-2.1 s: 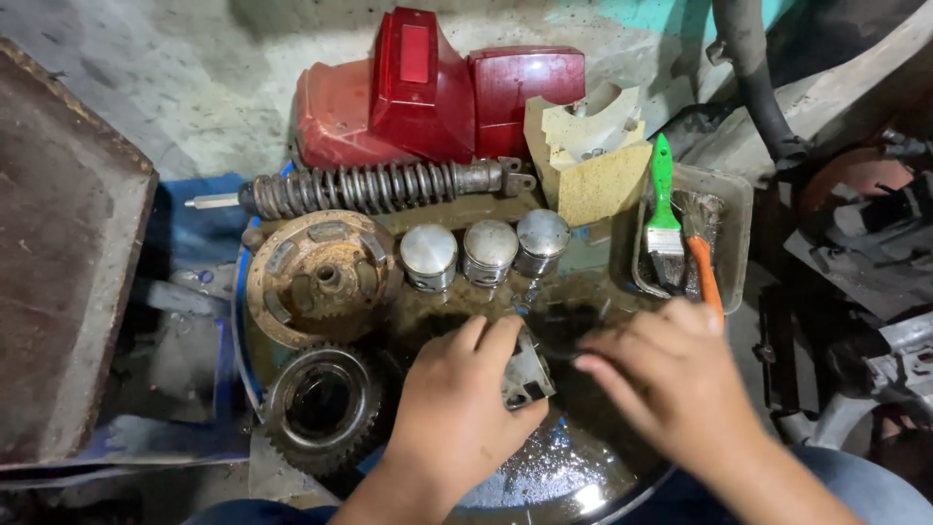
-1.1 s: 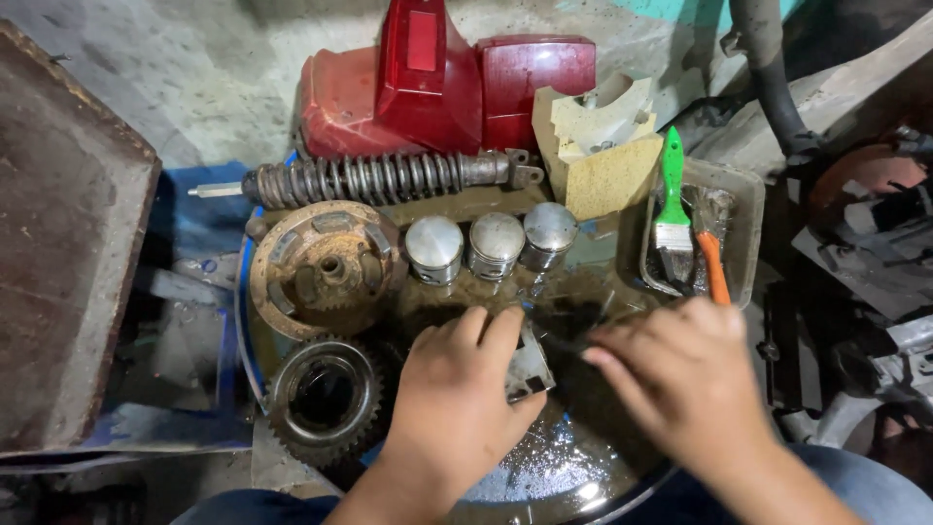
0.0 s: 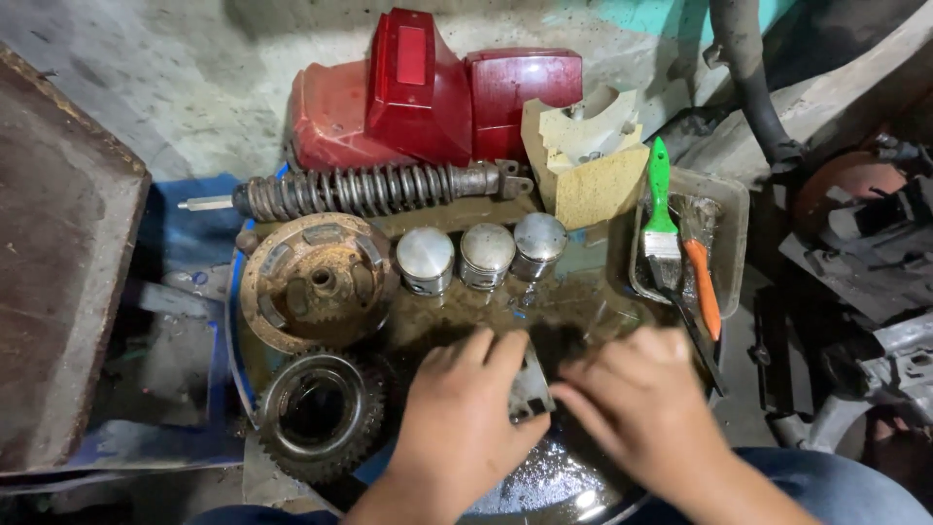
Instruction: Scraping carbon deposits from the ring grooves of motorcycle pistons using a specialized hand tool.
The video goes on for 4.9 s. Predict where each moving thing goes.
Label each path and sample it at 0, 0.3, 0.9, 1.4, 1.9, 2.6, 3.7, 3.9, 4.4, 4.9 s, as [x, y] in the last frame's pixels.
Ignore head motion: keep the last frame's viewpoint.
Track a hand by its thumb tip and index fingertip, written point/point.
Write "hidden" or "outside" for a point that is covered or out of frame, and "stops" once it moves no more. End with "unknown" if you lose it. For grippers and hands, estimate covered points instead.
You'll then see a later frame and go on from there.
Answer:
small dark curved scraper tool: [555, 361] [554, 363] [556, 364] [558, 356] [560, 348] [561, 343] [556, 354] [557, 356] [558, 360] hidden
left hand: [544, 420]/[523, 349] [546, 408]/[513, 335] [547, 418]/[521, 340] [543, 422]/[519, 355] [538, 407]/[510, 342] [535, 400]/[501, 324] [539, 407]/[510, 336] [543, 418]/[517, 366] [544, 411]/[517, 349] [545, 429]/[529, 349]
right hand: [554, 396]/[566, 377] [567, 380]/[576, 359] [573, 376]/[579, 350] [552, 393]/[554, 374] [588, 362]/[595, 341] [586, 359]/[592, 339] [578, 367]/[588, 347] [569, 384]/[576, 361] [575, 375]/[582, 352] [562, 399]/[570, 371]

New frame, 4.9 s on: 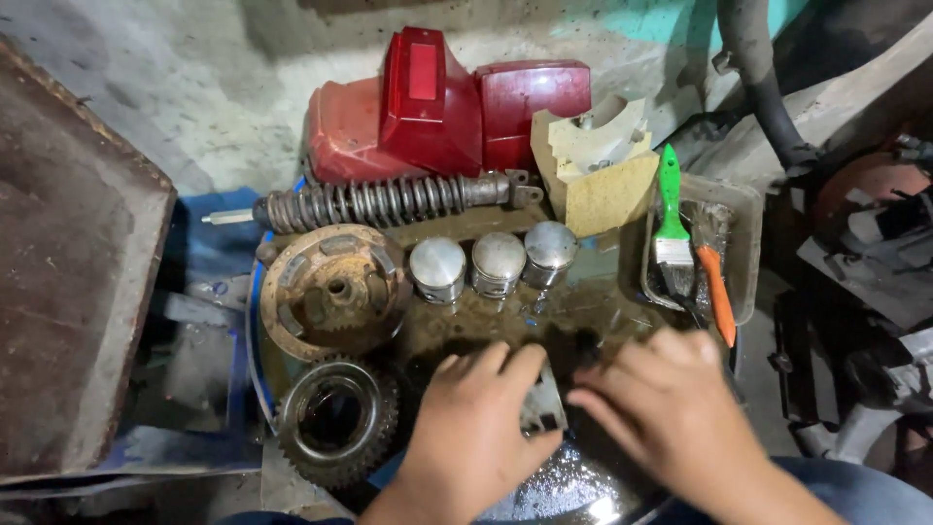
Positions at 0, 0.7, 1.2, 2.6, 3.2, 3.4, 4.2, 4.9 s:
left hand: [557, 437]/[540, 357] [555, 436]/[535, 369] [555, 419]/[520, 340] [561, 420]/[527, 340] [565, 435]/[541, 359] [569, 418]/[534, 343] [563, 436]/[545, 363] [561, 432]/[542, 357]
right hand: [573, 407]/[581, 379] [564, 408]/[570, 384] [605, 370]/[610, 351] [610, 371]/[621, 350] [572, 413]/[577, 384] [592, 383]/[605, 361] [574, 404]/[574, 384] [570, 403]/[573, 383]

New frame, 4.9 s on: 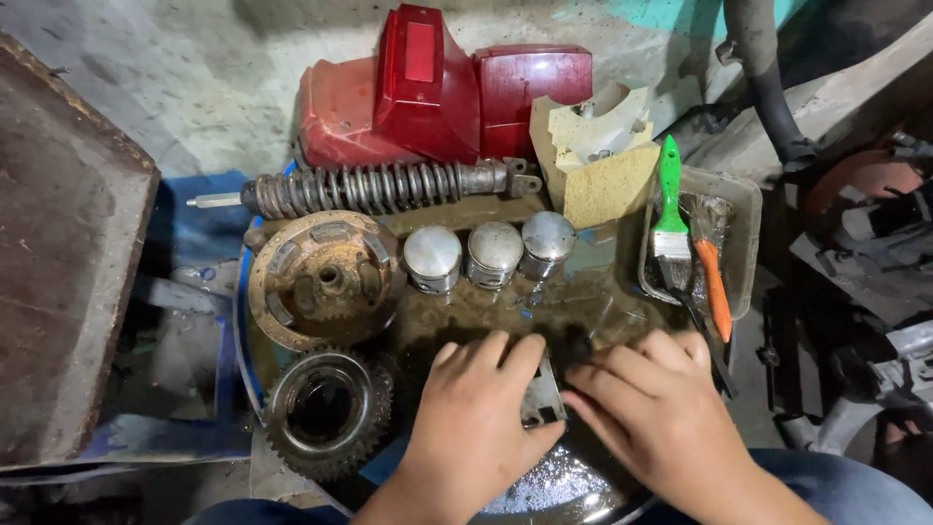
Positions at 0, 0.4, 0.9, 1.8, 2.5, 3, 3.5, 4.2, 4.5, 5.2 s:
left hand: [555, 424]/[539, 349] [557, 423]/[537, 343] [552, 406]/[519, 330] [555, 421]/[534, 343] [555, 420]/[536, 345] [557, 405]/[526, 326] [560, 422]/[537, 341] [560, 399]/[526, 343] [562, 411]/[529, 334] [569, 415]/[535, 330]
right hand: [566, 395]/[570, 375] [568, 396]/[574, 374] [603, 365]/[615, 348] [561, 395]/[567, 377] [561, 393]/[567, 373] [594, 364]/[600, 344] [564, 390]/[567, 372] [568, 383]/[581, 366] stops

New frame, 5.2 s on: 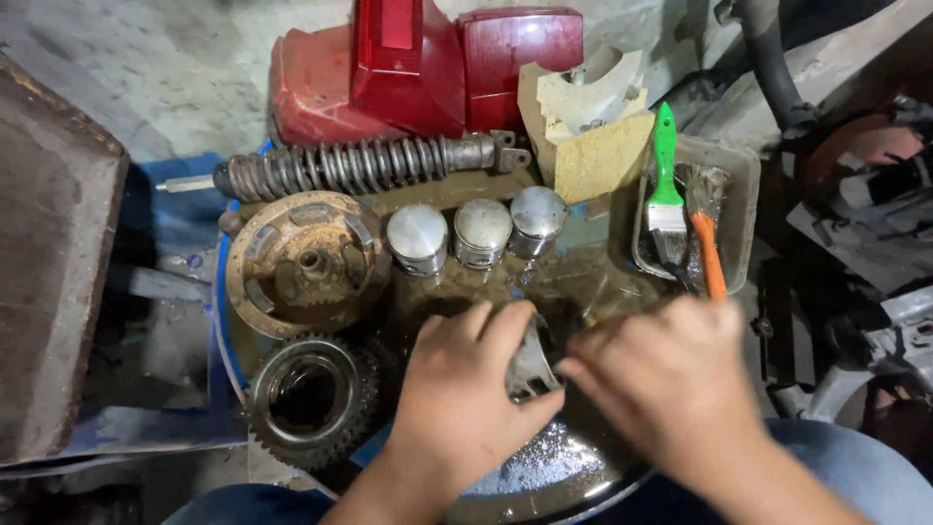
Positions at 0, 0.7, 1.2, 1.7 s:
dirty metal piston: [528, 363] [507, 354] [543, 390] [547, 416]
left hand: [563, 395]/[527, 310] [563, 380]/[522, 328] [602, 433]/[568, 355] [609, 472]/[580, 373]
right hand: [562, 364]/[578, 351] [661, 301]/[673, 291] [655, 303]/[663, 289] [654, 299]/[649, 286]

